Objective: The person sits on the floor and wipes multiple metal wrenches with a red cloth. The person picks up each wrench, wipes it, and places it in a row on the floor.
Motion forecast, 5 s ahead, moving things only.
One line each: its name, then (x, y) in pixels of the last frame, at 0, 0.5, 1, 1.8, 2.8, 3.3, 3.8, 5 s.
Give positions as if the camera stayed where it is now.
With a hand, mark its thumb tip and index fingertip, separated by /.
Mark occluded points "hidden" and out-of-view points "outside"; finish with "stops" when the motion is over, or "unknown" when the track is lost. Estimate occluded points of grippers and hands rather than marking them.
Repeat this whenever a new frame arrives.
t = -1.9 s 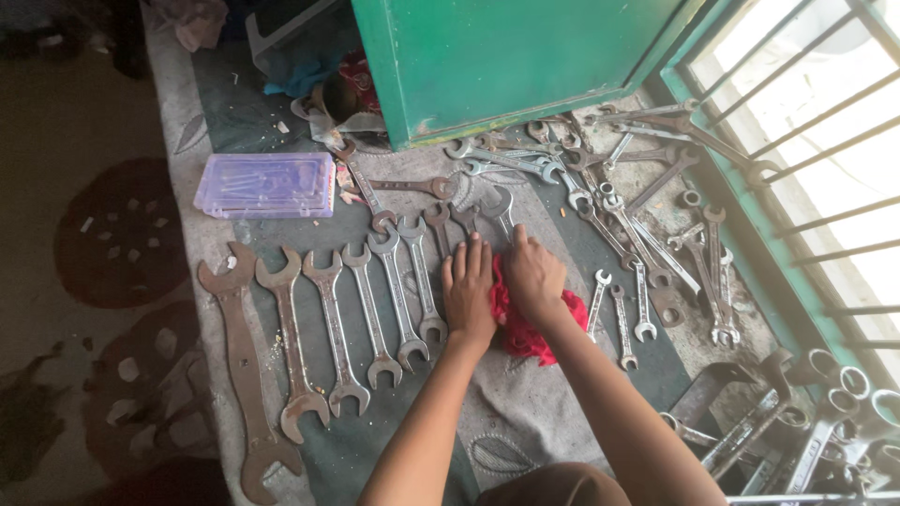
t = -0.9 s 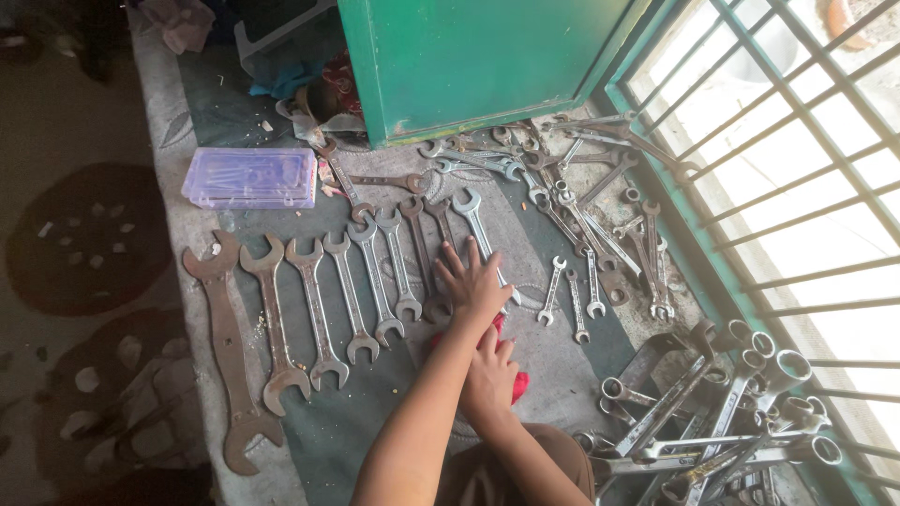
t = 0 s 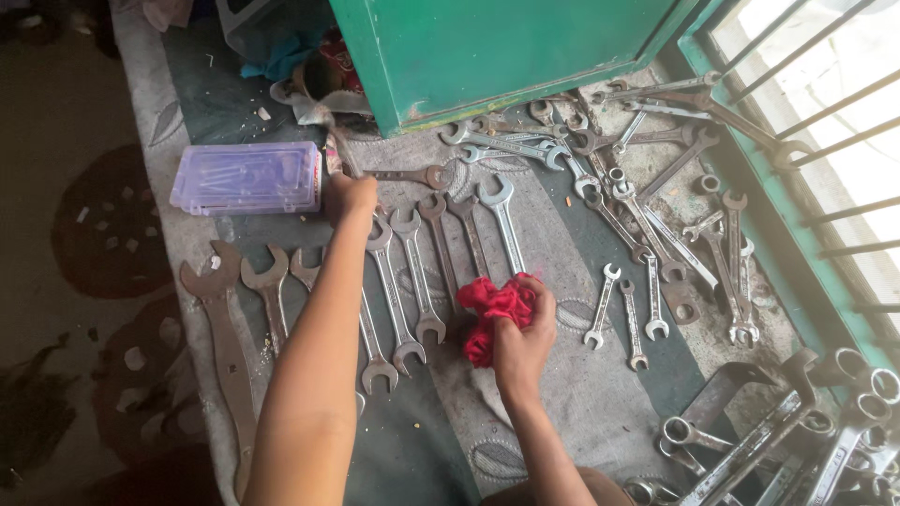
red cloth: (495, 312) (508, 329) (440, 468) (435, 495) outside (454, 454) (447, 495) (436, 498)
steel wrench with tarnished jaws: (345, 157) (403, 282) (440, 441) outside (441, 491) (427, 499) (442, 460) (439, 452)
left hand: (367, 179)/(350, 183) (397, 303)/(403, 294) (417, 450)/(454, 428) outside/(412, 476) (420, 492)/(434, 465) (433, 491)/(445, 478) (422, 483)/(442, 481) (396, 498)/(426, 465)
right hand: (505, 319)/(519, 281) (519, 332)/(535, 295) (400, 495)/(428, 440) outside/(406, 463) outside (461, 419)/(461, 410) outside/(431, 485) outside/(411, 470)

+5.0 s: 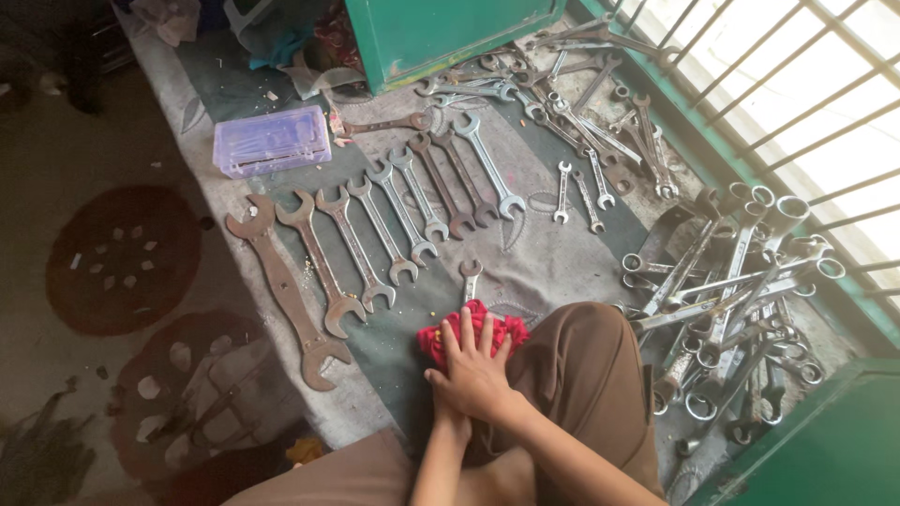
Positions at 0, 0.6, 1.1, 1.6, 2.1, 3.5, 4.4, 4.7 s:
red cloth: (472, 335) (481, 289) (477, 303) (486, 269) (503, 292) (535, 186) (550, 202) (543, 195)
steel wrench with tarnished jaws: (468, 299) (468, 322) (475, 268) (461, 306) (492, 322) (514, 153) (510, 165) (514, 158)
left hand: (440, 362)/(458, 343) (461, 349)/(470, 339) (440, 310)/(465, 284) (461, 314)/(469, 307) (493, 338)/(480, 331) (526, 201)/(520, 204) (514, 205)/(515, 208) (524, 204)/(523, 212)
right hand: (429, 378)/(449, 320) (437, 278)/(455, 236) (435, 329)/(448, 289) (460, 276)/(461, 234) (500, 301)/(501, 299) (531, 180)/(533, 163) (543, 192)/(552, 171) (538, 185)/(535, 161)

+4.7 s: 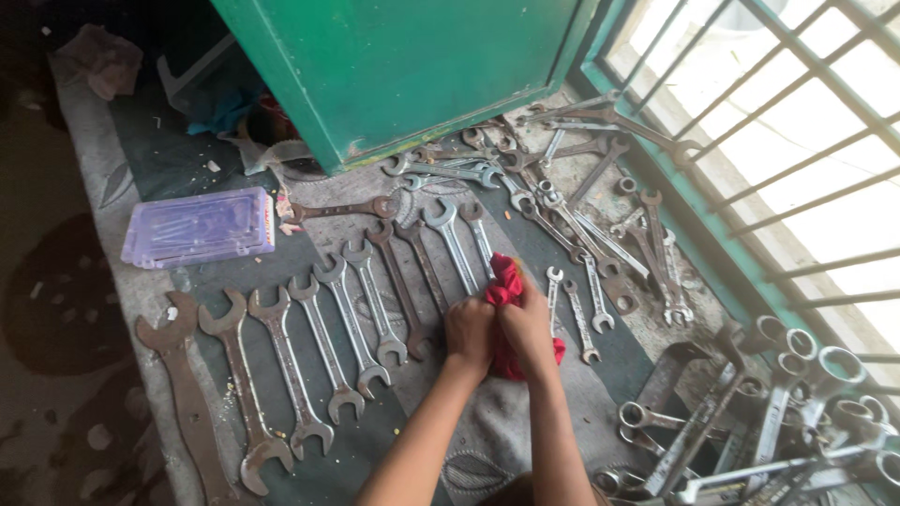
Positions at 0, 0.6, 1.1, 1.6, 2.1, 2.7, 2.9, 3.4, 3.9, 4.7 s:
red cloth: (512, 312) (492, 314) (462, 310) (402, 478) (398, 452) (407, 449) (418, 448) (419, 458) (412, 439) (426, 412)
rusty brown open-end wrench: (339, 209) (346, 209) (361, 226) (389, 416) hidden hidden hidden (396, 491) outside hidden
left hand: (493, 308)/(492, 316) (337, 210)/(335, 190) (348, 244)/(344, 245) (380, 464)/(410, 433) (364, 498)/(392, 460) (400, 472)/(426, 449) (419, 475)/(410, 443) outside/(392, 503) outside (392, 476)/(397, 477)
right hand: (506, 302)/(504, 266) (490, 306)/(490, 268) (474, 322)/(477, 287) outside/(387, 462) (359, 477)/(369, 421) (371, 496)/(379, 443) (368, 471)/(370, 416) (404, 473)/(401, 449) (423, 417)/(402, 427) (450, 372)/(424, 374)

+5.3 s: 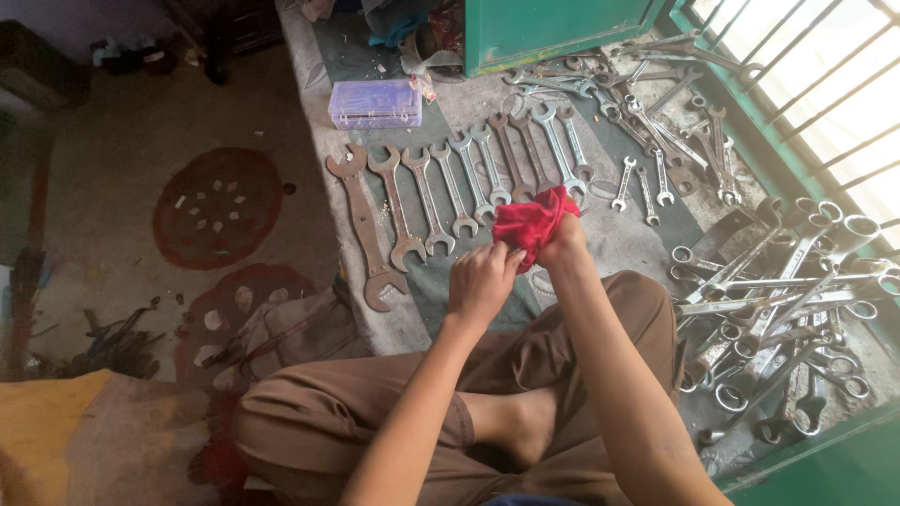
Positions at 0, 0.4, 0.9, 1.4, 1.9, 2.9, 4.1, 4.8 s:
red cloth: (532, 224) (522, 229) (502, 246) (508, 260) (515, 248) (518, 260) (524, 249) (538, 270)
rusty brown open-end wrench: hidden hidden (471, 255) (469, 297) (470, 289) (475, 284) (477, 287) (506, 232)
left hand: (525, 252)/(506, 258) (489, 239)/(500, 258) (454, 268)/(462, 261) (459, 303)/(455, 295) (457, 308)/(456, 307) (462, 307)/(460, 304) (464, 314)/(465, 314) (494, 268)/(501, 273)
right hand: (554, 196)/(537, 195) (545, 202)/(525, 199) (546, 230)/(536, 221) (479, 294)/(489, 268) (486, 278)/(483, 264) (506, 286)/(491, 265) (496, 283)/(492, 256) (562, 254)/(536, 253)

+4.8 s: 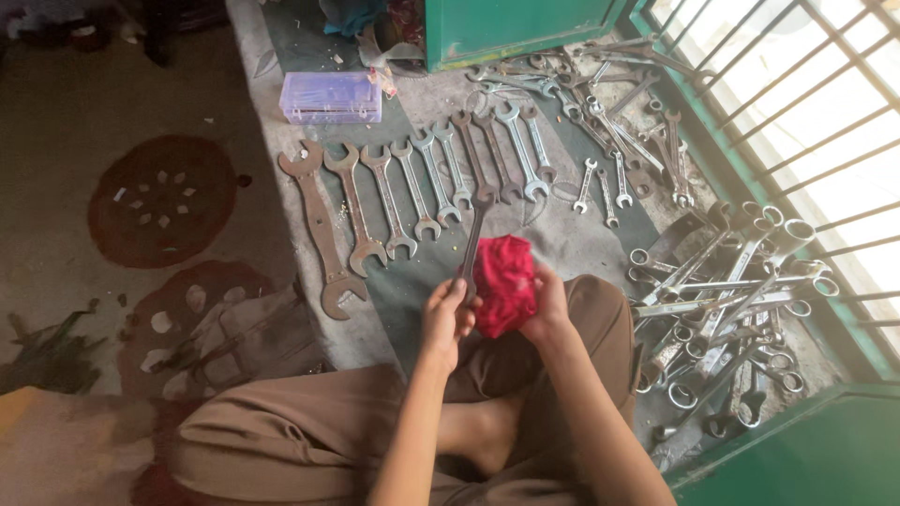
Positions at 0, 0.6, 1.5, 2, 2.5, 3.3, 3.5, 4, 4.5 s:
red cloth: (505, 284) (523, 243) (516, 229) (475, 248) (528, 234) (565, 161) (593, 158) (545, 237) (551, 250)
rusty brown open-end wrench: (472, 246) (506, 201) (530, 224) (513, 212) (537, 227) (551, 142) (551, 150) stops
left hand: (461, 283)/(468, 287) (489, 242)/(497, 233) (516, 256)/(499, 275) (472, 251)/(472, 267) (528, 262)/(527, 275) (550, 151)/(553, 120) (558, 153)/(556, 134) (554, 153)/(550, 131) (555, 143)/(549, 123)
right hand: (528, 267)/(503, 267) (551, 244)/(529, 227) (537, 213)/(525, 214) (492, 247)/(480, 245) (548, 211)/(538, 223) (571, 146)/(572, 143) (608, 157)/(603, 149) (547, 235)/(551, 223) (514, 233)/(531, 224)

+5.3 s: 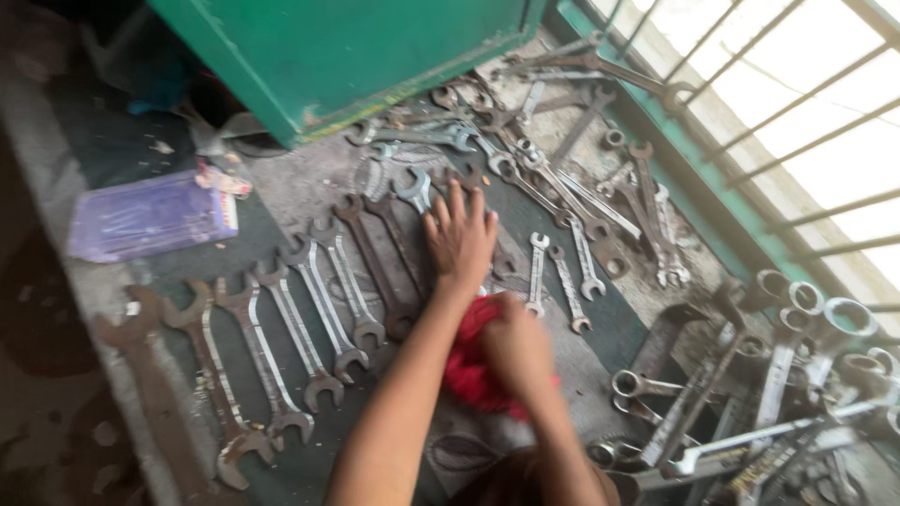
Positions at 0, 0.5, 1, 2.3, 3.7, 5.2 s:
red cloth: (485, 358) (463, 285) (465, 271) (524, 238) (494, 271) (438, 293)
rusty brown open-end wrench: (491, 225) (479, 199) stops
bright chrome open-end wrench: (413, 135) (413, 135) (436, 118) (531, 254) (489, 298) (401, 296)
left hand: (496, 213)/(476, 186) (406, 146)/(409, 108) (414, 133)/(417, 123) (499, 280)/(478, 268) (459, 327)/(475, 348) (403, 348)/(395, 307)
right hand: (496, 321)/(498, 316) (497, 257)/(490, 233) (494, 248)/(487, 229) (543, 233)/(519, 229) (534, 232)/(512, 233) (438, 249)/(431, 251)

